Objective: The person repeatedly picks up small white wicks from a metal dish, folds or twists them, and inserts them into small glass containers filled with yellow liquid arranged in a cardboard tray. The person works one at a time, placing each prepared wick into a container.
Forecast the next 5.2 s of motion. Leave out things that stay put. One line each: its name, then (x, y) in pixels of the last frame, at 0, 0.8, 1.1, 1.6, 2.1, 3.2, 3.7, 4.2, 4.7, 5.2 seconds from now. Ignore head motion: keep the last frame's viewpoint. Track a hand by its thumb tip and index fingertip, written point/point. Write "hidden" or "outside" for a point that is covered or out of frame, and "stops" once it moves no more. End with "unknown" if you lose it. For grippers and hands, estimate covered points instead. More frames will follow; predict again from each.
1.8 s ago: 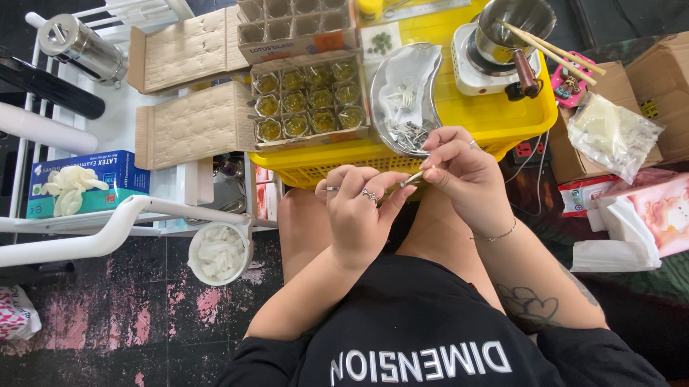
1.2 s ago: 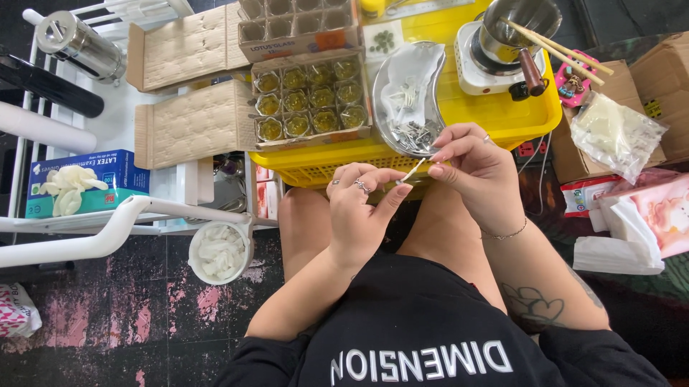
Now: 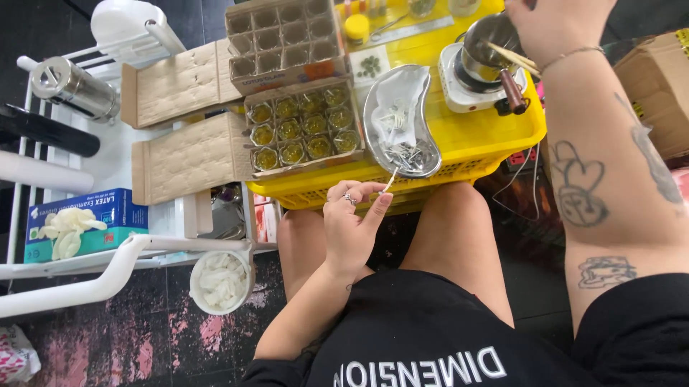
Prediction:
short white wick with metal tab: (391, 180) (381, 169) (366, 164) (375, 175) (371, 185) (369, 195) (371, 201) (372, 204) (319, 161) (295, 119)
left hand: (389, 194)/(382, 186) (378, 184)/(376, 179) (362, 184)/(369, 175) (366, 193)/(374, 189) (362, 185)/(354, 169) (364, 187)/(357, 180) (370, 195)/(365, 185) (370, 198)/(362, 187) (315, 151)/(307, 146) (292, 114)/(290, 111)
right hand: (515, 10)/(526, 10) (464, 45)/(473, 39) (389, 168)/(380, 154) (377, 192)/(373, 184) (373, 200)/(374, 191) (377, 203)/(370, 195) (376, 210)/(373, 196) (378, 213)/(374, 199) (425, 195)/(421, 179) (423, 228)/(423, 227)

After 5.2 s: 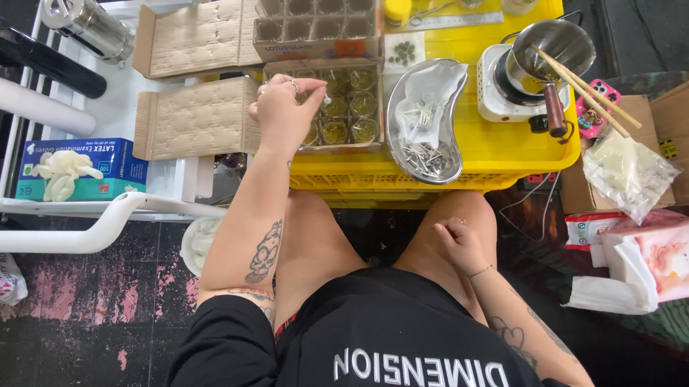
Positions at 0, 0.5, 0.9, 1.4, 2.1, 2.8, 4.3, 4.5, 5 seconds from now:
short white wick with metal tab: (325, 98) (370, 141) (407, 198) (418, 224) (408, 228) (399, 233) (374, 190) (342, 133) (334, 107)
left hand: (323, 91)/(322, 88) (361, 129)/(363, 124) (391, 188)/(394, 182) (401, 231)/(401, 221) (391, 230)/(391, 220) (387, 236)/(380, 216) (363, 187)/(351, 181) (335, 129)/(327, 129) (331, 102)/(328, 103)
right hand: (435, 229)/(435, 228) (420, 229)/(418, 220) (402, 211)/(439, 189) (407, 227)/(436, 215) (403, 237)/(426, 223) (399, 246)/(420, 227) (410, 249)/(425, 220) (408, 250)/(411, 233) (426, 220)/(425, 216)

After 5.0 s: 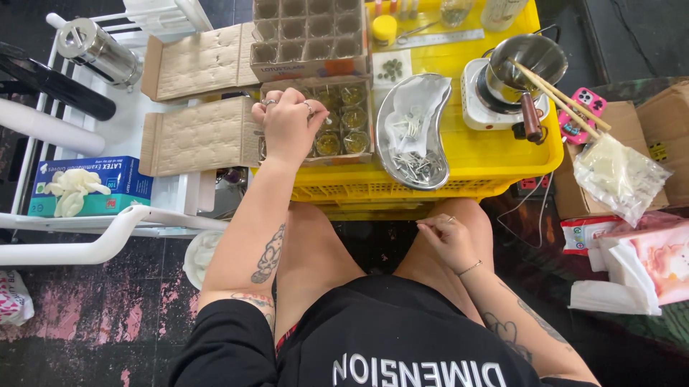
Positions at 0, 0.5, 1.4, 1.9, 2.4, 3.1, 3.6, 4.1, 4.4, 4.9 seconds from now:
short white wick with metal tab: hidden hidden hidden hidden hidden hidden hidden hidden (406, 139) (390, 183)
left hand: (324, 115)/(322, 115) (325, 117)/(322, 116) (326, 120)/(324, 118) (328, 121)/(324, 116) (322, 110)/(317, 105) (341, 179)/(336, 165) (337, 186)/(331, 172) (337, 190)/(332, 177) (348, 181)/(344, 168) (384, 184)/(385, 174)
right hand: (420, 228)/(420, 223) (432, 230)/(432, 227) (431, 230)/(432, 228) (431, 231)/(431, 227) (435, 233)/(435, 228) (418, 132)/(422, 126) (406, 136)/(424, 130) (417, 135)/(423, 133) (408, 137)/(416, 133) (392, 198)/(397, 189)

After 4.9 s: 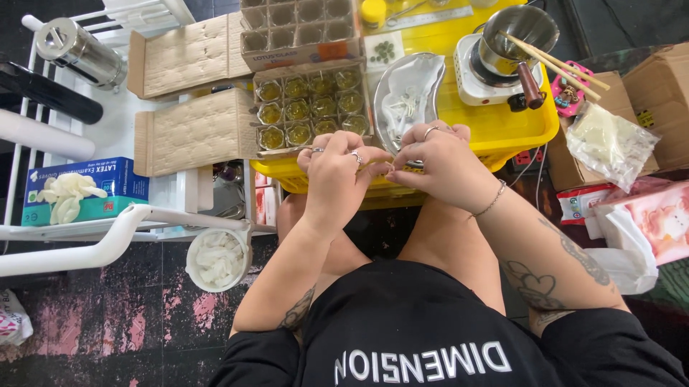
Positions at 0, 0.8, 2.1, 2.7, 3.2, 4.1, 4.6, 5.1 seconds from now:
short white wick with metal tab: (392, 167) (388, 166) (401, 180) (402, 182) (371, 161) hidden hidden hidden
left hand: (386, 168)/(387, 158) (377, 160)/(373, 156) (385, 177)/(381, 171) (387, 179)/(382, 170) (357, 160)/(351, 156) (314, 128)/(312, 132) (315, 131)/(312, 134) (317, 135)/(313, 134)
right hand: (394, 181)/(398, 173) (389, 185)/(405, 152) (405, 195)/(407, 175) (406, 195)/(411, 175) (406, 217)/(407, 181) (426, 215)/(427, 215) stops

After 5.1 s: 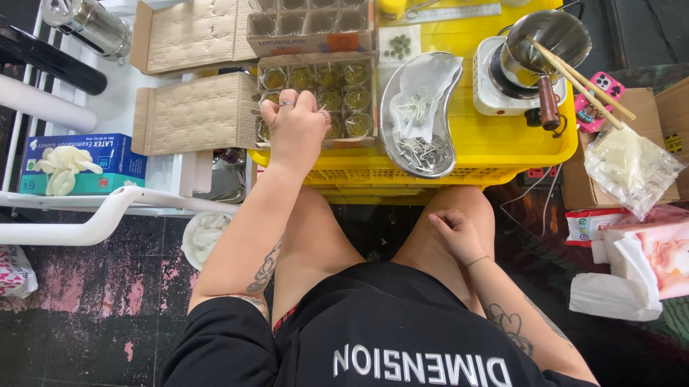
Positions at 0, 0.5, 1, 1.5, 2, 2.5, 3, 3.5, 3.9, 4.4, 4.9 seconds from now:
short white wick with metal tab: hidden hidden hidden hidden hidden hidden (382, 146) (364, 199) (360, 189) (362, 195) (364, 199)
left hand: (325, 127)/(321, 126) (324, 127)/(322, 122) (321, 125)/(321, 118) (323, 158)/(316, 143) (322, 172)/(315, 158) (318, 177)/(312, 165) (336, 177)/(330, 161) (357, 199)/(353, 190) (348, 184)/(341, 180) (350, 192)/(343, 189) (352, 194)/(343, 190)
right hand: (432, 218)/(433, 217) (431, 218)/(432, 217) (429, 223)/(431, 222) (419, 168)/(423, 161) (404, 114)/(408, 106) (410, 114)/(412, 111) (389, 143)/(390, 139) (371, 210)/(372, 203) (363, 210)/(380, 171) (370, 206)/(375, 191) (371, 211)/(375, 198)

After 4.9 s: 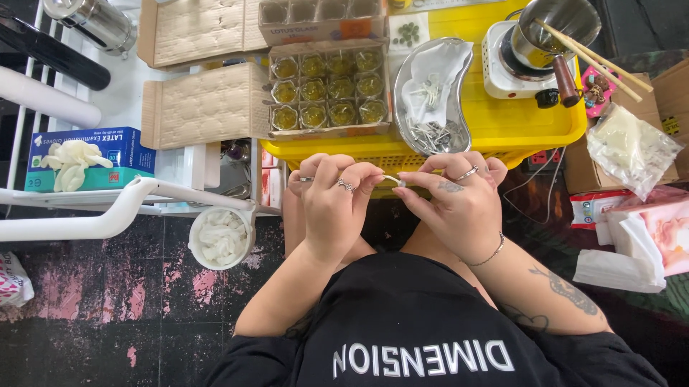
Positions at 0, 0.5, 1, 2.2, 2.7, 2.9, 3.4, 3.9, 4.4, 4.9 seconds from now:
short white wick with metal tab: (393, 180) (386, 176) (386, 176) (310, 67) hidden hidden hidden hidden hidden hidden
left hand: (381, 175)/(374, 170) (373, 171)/(365, 168) (376, 171)/(370, 170) (304, 61)/(300, 62) (312, 55)/(310, 56) (312, 60)/(310, 59) (313, 63)/(311, 63) (311, 65)/(309, 65) (313, 65)/(311, 64) (310, 50)/(303, 52)
right hand: (399, 192)/(404, 178) (394, 202)/(404, 172) (392, 192)/(397, 182) (422, 226)/(422, 212) (442, 213)/(443, 207) stops

